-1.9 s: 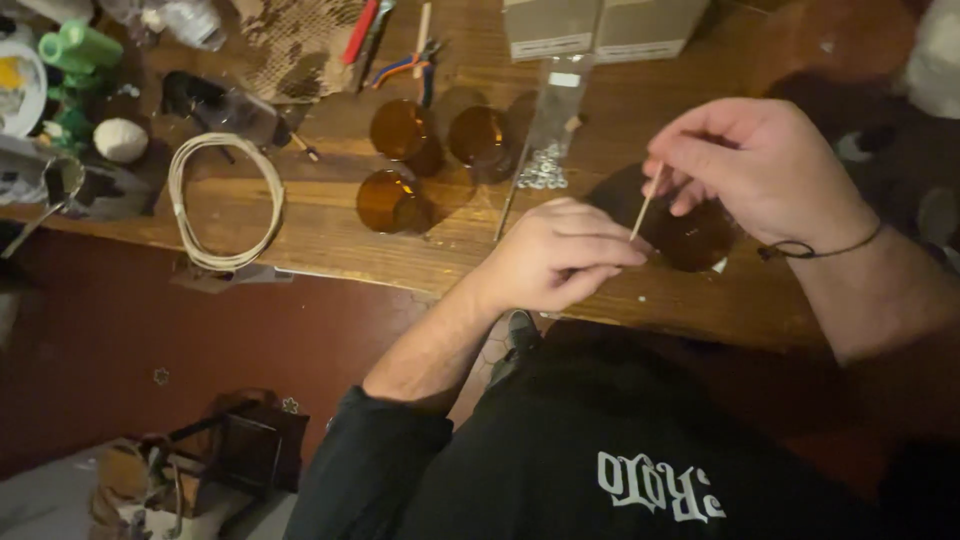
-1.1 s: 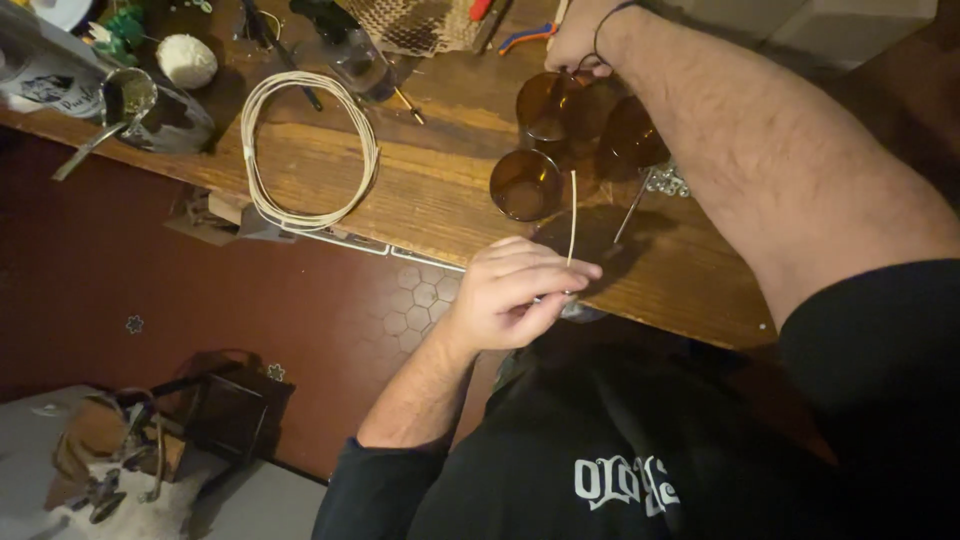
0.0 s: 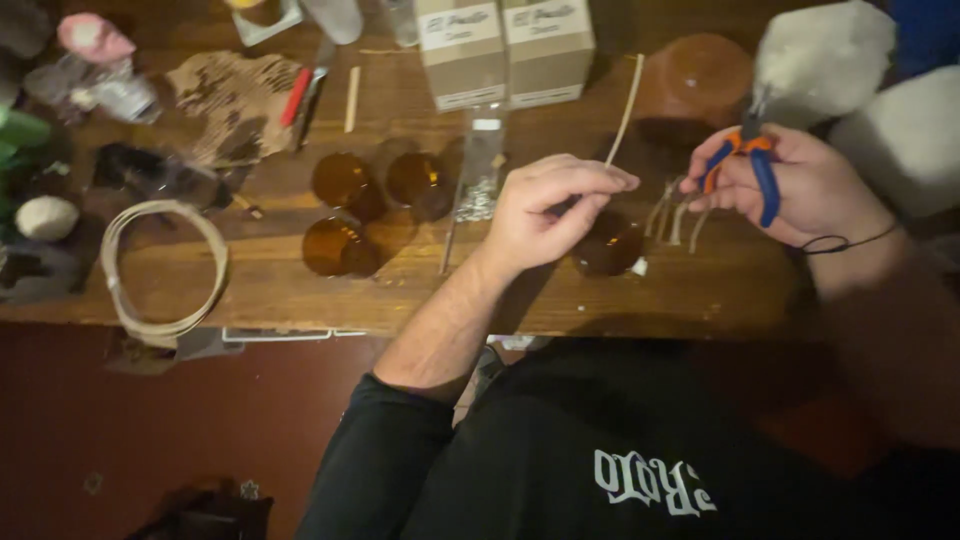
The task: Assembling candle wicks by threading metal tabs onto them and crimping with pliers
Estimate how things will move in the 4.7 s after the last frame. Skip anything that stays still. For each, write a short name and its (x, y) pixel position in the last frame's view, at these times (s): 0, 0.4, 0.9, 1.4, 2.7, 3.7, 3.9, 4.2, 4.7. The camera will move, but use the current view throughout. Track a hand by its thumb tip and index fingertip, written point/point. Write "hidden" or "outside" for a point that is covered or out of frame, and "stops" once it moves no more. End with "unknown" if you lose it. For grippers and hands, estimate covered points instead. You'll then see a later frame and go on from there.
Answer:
orange and blue pliers: (747, 150) (753, 168) (696, 206) (670, 185) (656, 203) (655, 215) (656, 210) (651, 212) (649, 219)
candle wick with metal tab: (624, 117) (644, 102) (620, 112) (620, 120) (640, 133) (654, 142) (654, 141) (651, 142) (661, 155)
left hand: (607, 191)/(622, 188) (635, 175)/(648, 163) (615, 181)/(627, 174) (618, 189)/(633, 182) (619, 198)/(635, 190) (624, 205)/(645, 195) (622, 204)/(642, 194) stops
right hand: (747, 142)/(703, 158) (743, 177)/(713, 182) (699, 212)/(659, 199) (675, 202)/(654, 172) (651, 218)/(653, 202) (645, 227)/(648, 221) (643, 219)/(652, 215) (643, 224)/(653, 217) (635, 238)/(649, 212)

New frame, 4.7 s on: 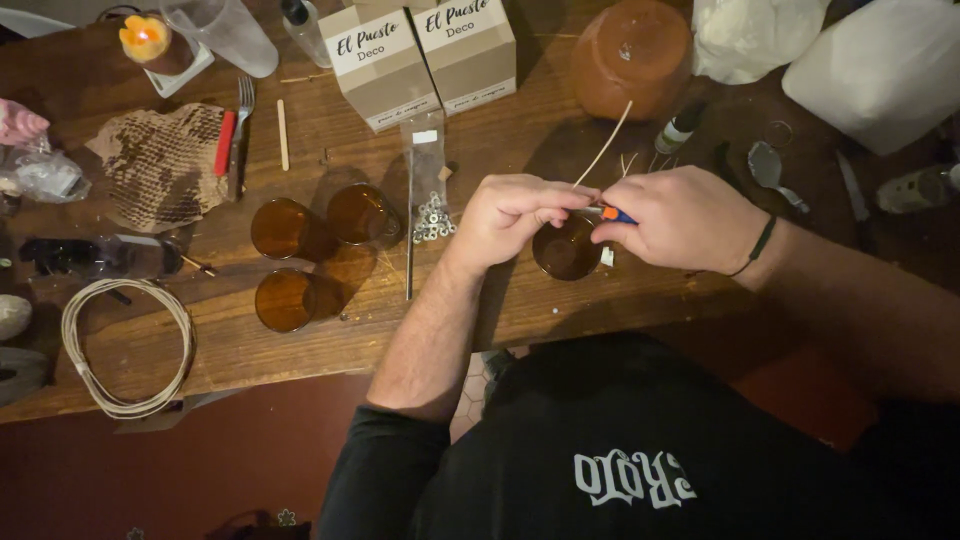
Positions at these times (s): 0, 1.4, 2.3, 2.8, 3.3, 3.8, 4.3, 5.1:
orange and blue pliers: (607, 213) (673, 264) stops
candle wick with metal tab: (603, 152) (671, 307) (545, 152) stops
left hand: (566, 213)/(585, 205) (644, 355)/(660, 371) (537, 202)/(545, 203) (485, 190)/(496, 168) (437, 249)/(434, 251) (449, 234)/(450, 237) (453, 233)/(455, 234) (458, 234)/(455, 234)
right hand: (596, 236)/(608, 205) (681, 280)/(671, 267) (715, 245)/(708, 245) (712, 246)/(702, 248) (709, 239)/(703, 243) (711, 236)/(704, 241) (630, 214)/(633, 215) (622, 223)/(634, 229)

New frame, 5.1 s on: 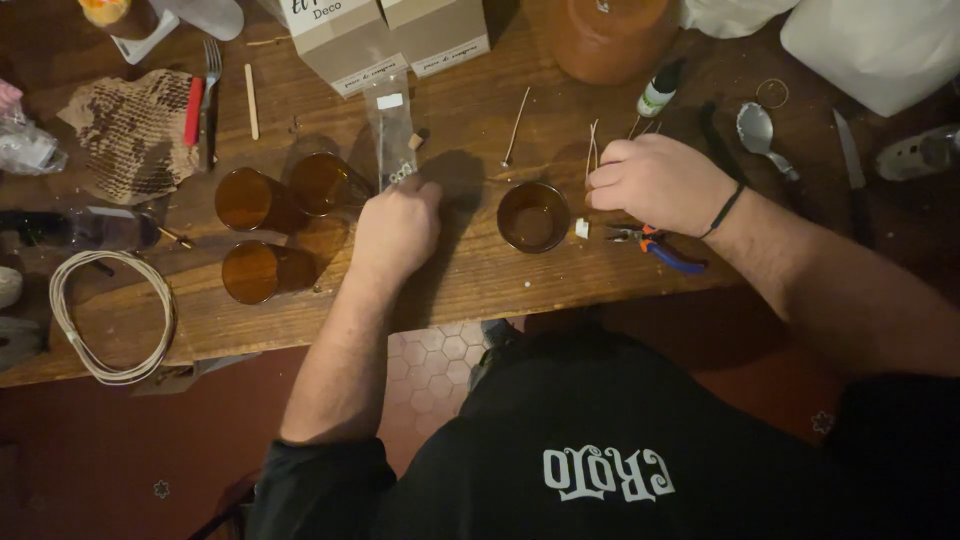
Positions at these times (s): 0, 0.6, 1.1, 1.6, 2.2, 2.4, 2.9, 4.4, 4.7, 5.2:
cut candle wick: (590, 154) (590, 188) (563, 159) (499, 154) (508, 152) (515, 156) (489, 128) (537, 149) (533, 156) (531, 158)
small metal wick tab: hidden hidden (481, 143) (492, 156) (490, 148) (498, 154) (502, 163) (515, 208) (520, 218) (514, 222)
left hand: (430, 208)/(427, 208) (447, 150)/(448, 139) (482, 153)/(473, 143) (492, 159)/(488, 149) (487, 149)/(476, 133) (495, 154)/(481, 126) (497, 168)/(432, 82) (524, 218)/(529, 190) (528, 226)/(536, 194) (523, 228)/(529, 198)
right hand: (596, 197)/(610, 203) (583, 163)/(572, 160) (567, 124)/(529, 124) (509, 149)/(499, 147) (518, 160)/(510, 147) (526, 167)/(516, 156) (493, 186)/(512, 163) (536, 120)/(538, 139) (526, 128)/(526, 151) (679, 289)/(660, 229)

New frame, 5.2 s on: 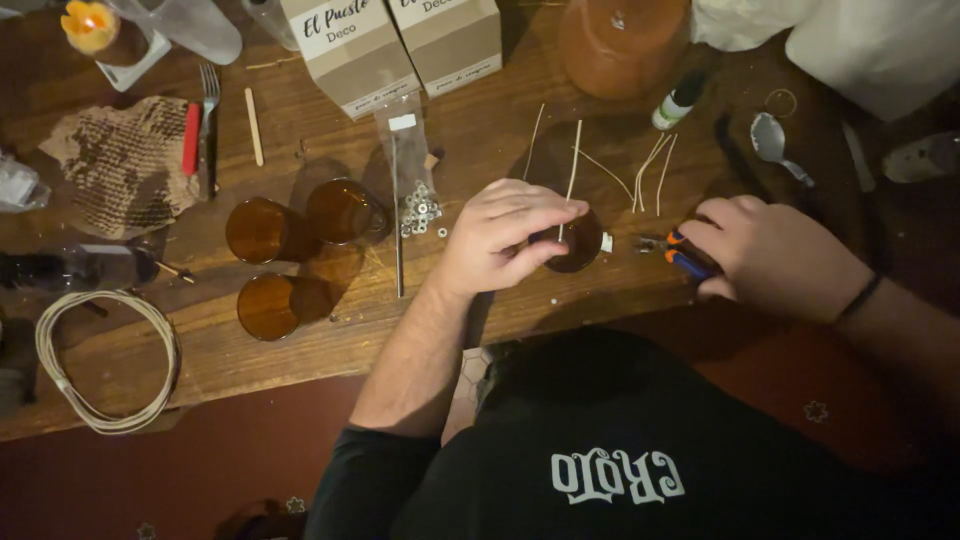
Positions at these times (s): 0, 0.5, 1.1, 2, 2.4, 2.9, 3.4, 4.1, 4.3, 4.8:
orange and blue pliers: (678, 249) (695, 242) (609, 231) (601, 246) (601, 243) (694, 205) (724, 226) (715, 268) (706, 269) (666, 263)
cut candle wick: (571, 177) (572, 176) (573, 174) (565, 178) (565, 182) (619, 269) (637, 302) (535, 132) (540, 135) (530, 139)
small metal wick tab: (559, 243) (560, 242) (560, 240) (555, 243) (556, 241) hidden hidden hidden hidden (516, 176)
left hand: (569, 248)/(575, 218) (570, 247)/(577, 216) (570, 246)/(573, 214) (566, 251)/(571, 221) (568, 249)/(573, 220) (588, 316)/(600, 309) (587, 356)/(599, 358) (504, 170)/(514, 172) (498, 174)/(518, 174) (431, 243)/(428, 246)
right hand: (707, 297)/(686, 238) (695, 262)/(669, 233) (608, 246)/(592, 223) (593, 268)/(611, 244) (594, 266)/(612, 241) (636, 245)/(640, 215) (653, 264)/(676, 235) (680, 260)/(684, 257) (679, 263)/(680, 257) (656, 283)/(661, 245)

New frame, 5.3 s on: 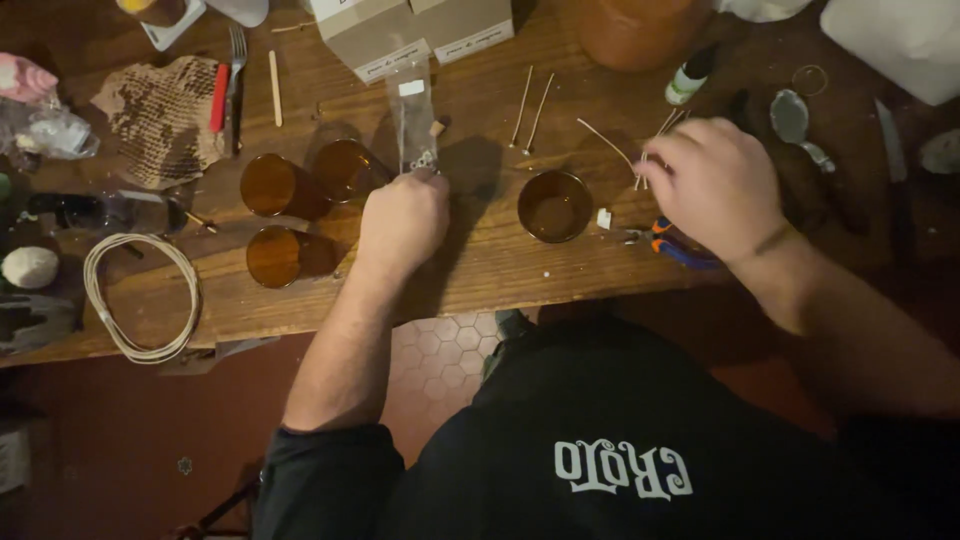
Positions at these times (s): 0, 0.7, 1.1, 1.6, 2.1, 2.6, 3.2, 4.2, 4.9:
cut candle wick: (607, 143) (559, 139) (543, 162) (539, 171) (552, 210) (555, 148) (556, 140) (558, 161) (528, 134)
small metal wick tab: hidden (500, 149) (516, 154) (524, 161) (534, 168) (545, 176) (531, 193) (546, 226) (530, 200)
left hand: (438, 201)/(434, 202) (496, 151)/(497, 141) (509, 153)/(513, 140) (518, 160)/(524, 147) (542, 183)/(552, 176) (541, 175)/(542, 178) (528, 204)/(538, 182) (552, 229)/(571, 202) (535, 201)/(547, 175)
right hand: (643, 168)/(650, 153) (597, 150)/(590, 149) (582, 168)/(573, 171) (560, 183)/(553, 180) (540, 156)/(537, 147) (566, 108)/(567, 118) (574, 95)/(578, 105) (562, 112)/(557, 133) (696, 260)/(682, 212)

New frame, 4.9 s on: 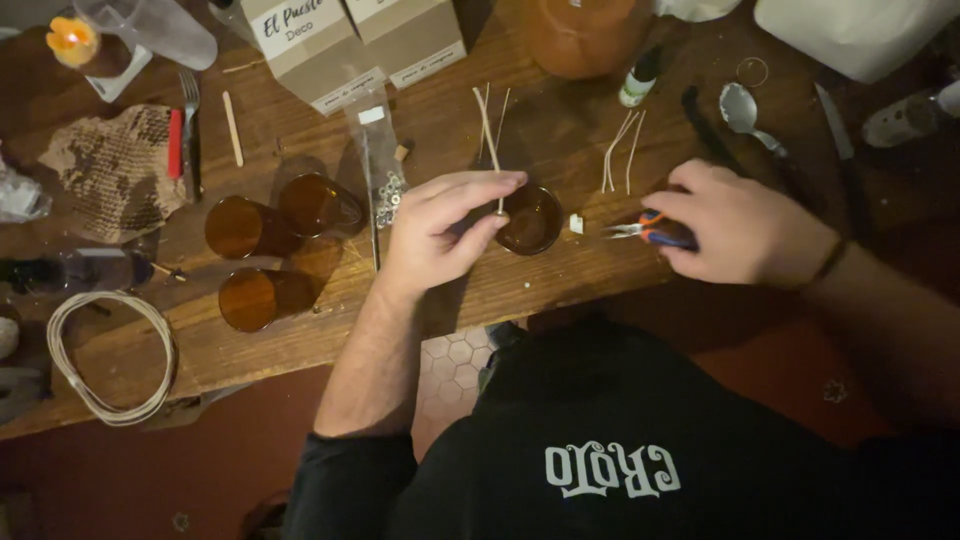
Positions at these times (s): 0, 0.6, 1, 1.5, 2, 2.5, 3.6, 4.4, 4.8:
orange and blue pliers: (653, 228) (584, 208) (560, 209) (559, 216) (611, 203) (670, 172) (639, 258) (618, 245) (618, 245)
cut candle wick: (492, 150) (501, 148) (497, 146) (506, 149) (503, 151) (599, 244) (480, 111) (468, 121) (468, 121)
small metal wick tab: (501, 214) (510, 217) (505, 214) (504, 219) (510, 220) hidden hidden (466, 159) (466, 159)
left hand: (507, 215)/(515, 189) (519, 217)/(527, 187) (518, 216)/(527, 188) (516, 223)/(528, 195) (519, 228)/(529, 196) (572, 307)/(583, 306) (464, 156)/(478, 151) (357, 272)/(361, 246) (391, 228)/(394, 233)
right hand: (671, 254)/(652, 207) (586, 217)/(572, 202) (554, 220)/(560, 207) (552, 230)/(572, 214) (589, 226)/(590, 176) (612, 224)/(634, 194) (616, 273)/(625, 230) (612, 203)/(608, 191) (616, 227)/(608, 229)

